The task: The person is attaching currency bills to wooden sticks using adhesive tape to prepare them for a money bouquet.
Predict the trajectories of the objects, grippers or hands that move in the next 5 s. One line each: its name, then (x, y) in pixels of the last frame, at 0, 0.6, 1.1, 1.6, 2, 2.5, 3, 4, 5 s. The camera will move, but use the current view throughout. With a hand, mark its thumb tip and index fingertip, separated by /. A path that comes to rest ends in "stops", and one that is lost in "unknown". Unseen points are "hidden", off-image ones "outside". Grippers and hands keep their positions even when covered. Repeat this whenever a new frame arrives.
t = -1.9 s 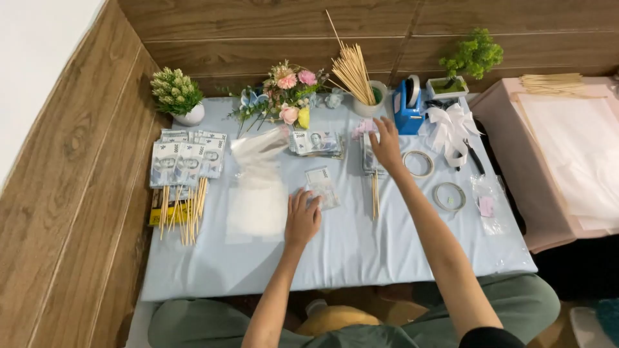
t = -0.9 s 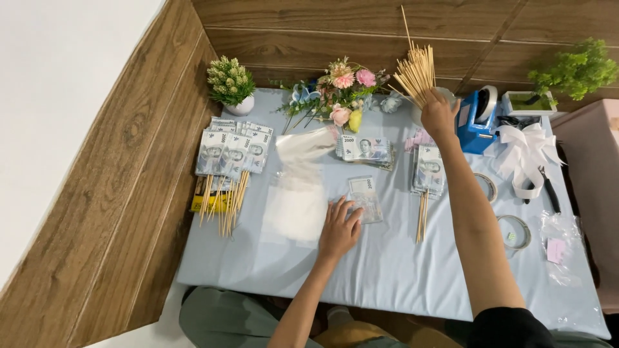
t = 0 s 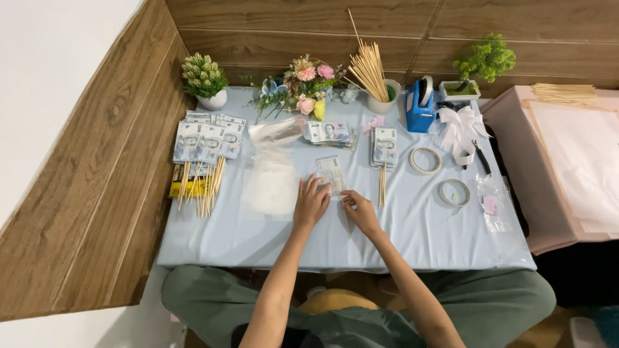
wooden skewer: (342, 205) (342, 204) (343, 203) (343, 203) (383, 176) (417, 56) (389, 69) hidden hidden
right hand: (345, 206)/(340, 193) (339, 208)/(338, 195) (346, 205)/(350, 201) (347, 204)/(351, 203) (387, 154)/(385, 153) (412, 64)/(410, 61) (395, 78)/(391, 75) (387, 83)/(388, 84) (383, 71)/(383, 73)

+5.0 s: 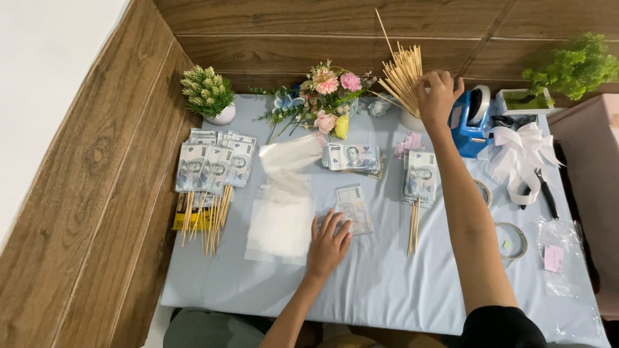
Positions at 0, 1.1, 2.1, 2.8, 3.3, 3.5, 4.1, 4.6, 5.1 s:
right hand: (421, 79)/(422, 83) (412, 86)/(415, 87) (362, 227)/(362, 220) (360, 240)/(357, 229) (362, 238)/(358, 227) (363, 238)/(356, 227) (366, 237)/(357, 230) (383, 231)/(369, 220) (492, 167)/(488, 153)

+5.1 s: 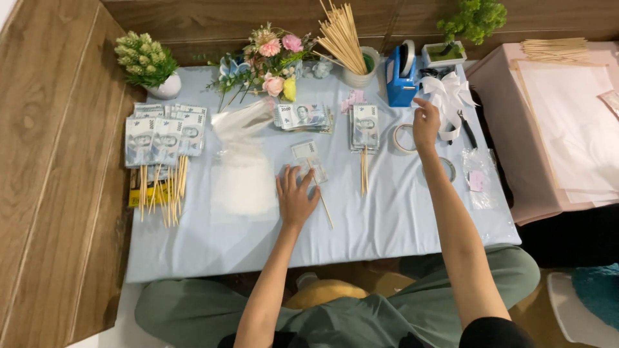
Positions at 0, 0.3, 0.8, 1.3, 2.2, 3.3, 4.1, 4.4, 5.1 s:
right hand: (421, 109)/(416, 97) (414, 81)/(414, 79) (410, 78)/(412, 82) (407, 94)/(408, 100) (326, 159)/(314, 141) (310, 161)/(302, 129) (321, 162)/(315, 134) (370, 137)/(365, 125) (409, 81)/(408, 85)

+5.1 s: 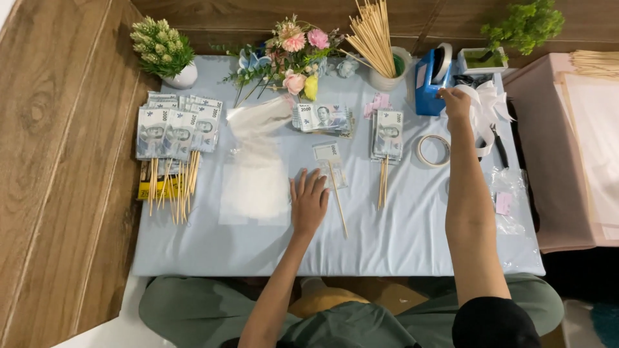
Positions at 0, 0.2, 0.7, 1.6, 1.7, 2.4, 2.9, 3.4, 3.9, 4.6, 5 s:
wooden skewer: (339, 199) (339, 199) (339, 199) (338, 200) (338, 200) (338, 200) (337, 201) (335, 197) (334, 191) (384, 174) (384, 178)
banknote in clear sleeve: (330, 165) (330, 165) (330, 165) (330, 165) (330, 165) (330, 165) (330, 165) (330, 165) (327, 163) (388, 130) (387, 130)
left hand: (328, 189)/(325, 178) (328, 190)/(325, 178) (328, 191)/(326, 180) (338, 196)/(326, 181) (337, 196)/(326, 179) (337, 195)/(330, 187) (331, 195)/(330, 187) (323, 195)/(335, 185) (303, 193)/(310, 180) (307, 191)/(312, 184) (309, 193)/(311, 183)
right hand: (440, 88)/(439, 92) (445, 90)/(446, 92) (443, 104)/(443, 106) (345, 181)/(335, 155) (343, 179)/(334, 151) (335, 179)/(329, 150) (345, 179)/(343, 152) (336, 212)/(345, 212) (341, 203)/(345, 199) (389, 176)/(392, 176) (372, 178)/(373, 175)

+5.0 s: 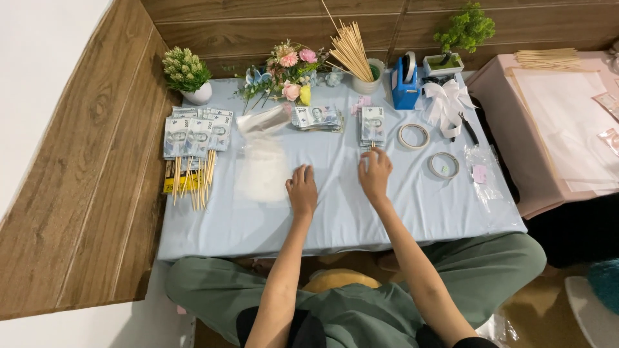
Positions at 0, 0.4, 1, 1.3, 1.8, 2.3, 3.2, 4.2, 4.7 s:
clear plastic sleeve: hidden hidden hidden (263, 175) (263, 175) (254, 162) (319, 107) (334, 177) (323, 182)
left hand: (310, 178)/(311, 168) (310, 178)/(310, 171) (255, 179)/(242, 174) (256, 182)/(247, 179) (255, 177)/(242, 165) (231, 171)/(233, 165) (265, 183)/(263, 175) (289, 180)/(289, 177) (312, 192)/(314, 174)
right hand: (363, 161)/(364, 157) (335, 185)/(334, 171) (338, 186)/(337, 173) (337, 186)/(337, 172) (315, 181)/(314, 155) (261, 151)/(256, 148) (320, 100)/(317, 101) (341, 173)/(334, 164) (346, 191)/(332, 175)

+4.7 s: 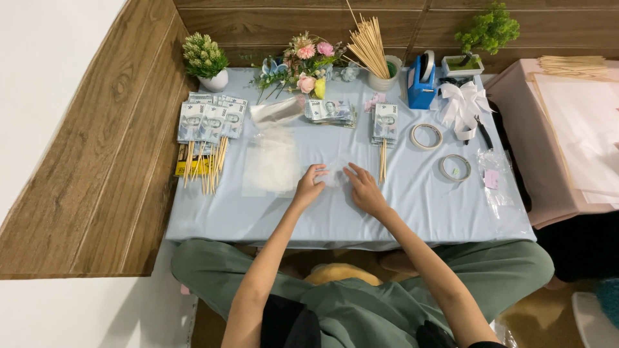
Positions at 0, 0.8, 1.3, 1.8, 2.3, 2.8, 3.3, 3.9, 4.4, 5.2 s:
clear plastic sleeve: (334, 176) (317, 173) (322, 163) (305, 163) (313, 158) (308, 158) (307, 154) stops
2000 rupiah banknote: (329, 110) (329, 110) (329, 110) (329, 110) (334, 104) (341, 141) (344, 153) (342, 154) (340, 154) (336, 152)
left hand: (322, 185)/(325, 168) (290, 157)/(300, 142) (334, 168)/(332, 158) (325, 160)/(321, 158) (327, 155)/(324, 153) (324, 153)/(322, 151) (322, 153)/(317, 151) stops
right hand: (356, 186)/(343, 170) (342, 168)/(340, 164) (340, 157)/(338, 153) (356, 112)/(360, 111) (348, 108)/(357, 111) (359, 142)/(363, 139) (360, 155)/(360, 150) (358, 159)/(361, 156) (355, 159)/(356, 157) (352, 154)/(351, 153)

